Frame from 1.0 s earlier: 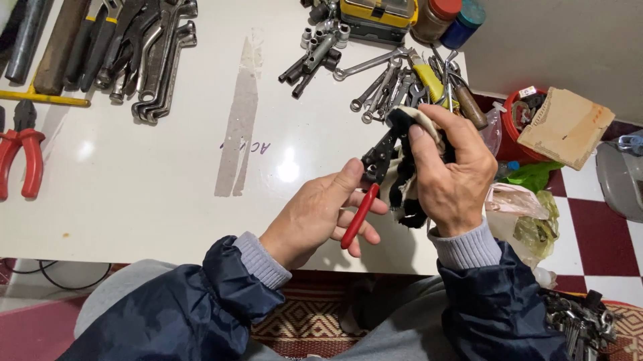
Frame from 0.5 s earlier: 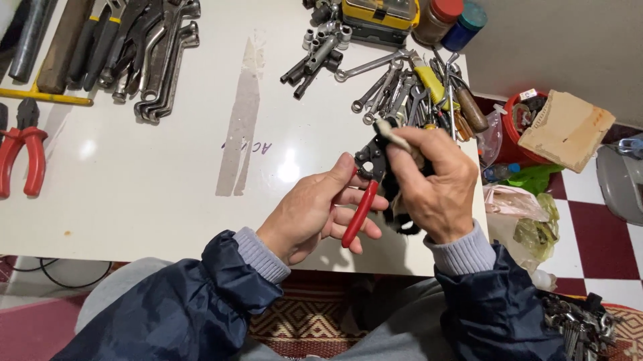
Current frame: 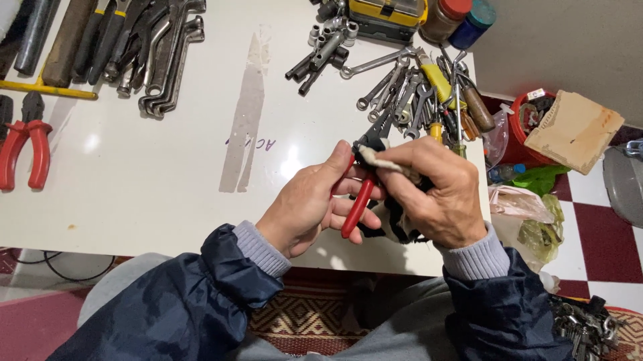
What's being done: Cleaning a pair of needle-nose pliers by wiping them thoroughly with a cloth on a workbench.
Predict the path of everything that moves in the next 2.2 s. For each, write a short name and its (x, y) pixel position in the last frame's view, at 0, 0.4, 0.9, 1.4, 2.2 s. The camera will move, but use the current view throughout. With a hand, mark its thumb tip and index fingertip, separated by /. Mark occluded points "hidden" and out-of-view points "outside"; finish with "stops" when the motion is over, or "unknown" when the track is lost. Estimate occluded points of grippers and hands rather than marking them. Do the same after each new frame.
red-handled pliers with black jaws: (366, 168) (365, 169) (349, 163) (340, 149) (337, 140)
black and cream cloth: (395, 193) (392, 195) (368, 210) (350, 207) (356, 197)
left hand: (338, 140)/(373, 178) (339, 142)/(372, 178) (344, 150)/(355, 172) (326, 139)/(344, 163) (320, 136)/(351, 140)
right hand: (385, 166)/(374, 159) (388, 167)/(377, 158) (368, 200)/(354, 190) (342, 198)/(339, 188) (346, 182)/(358, 167)

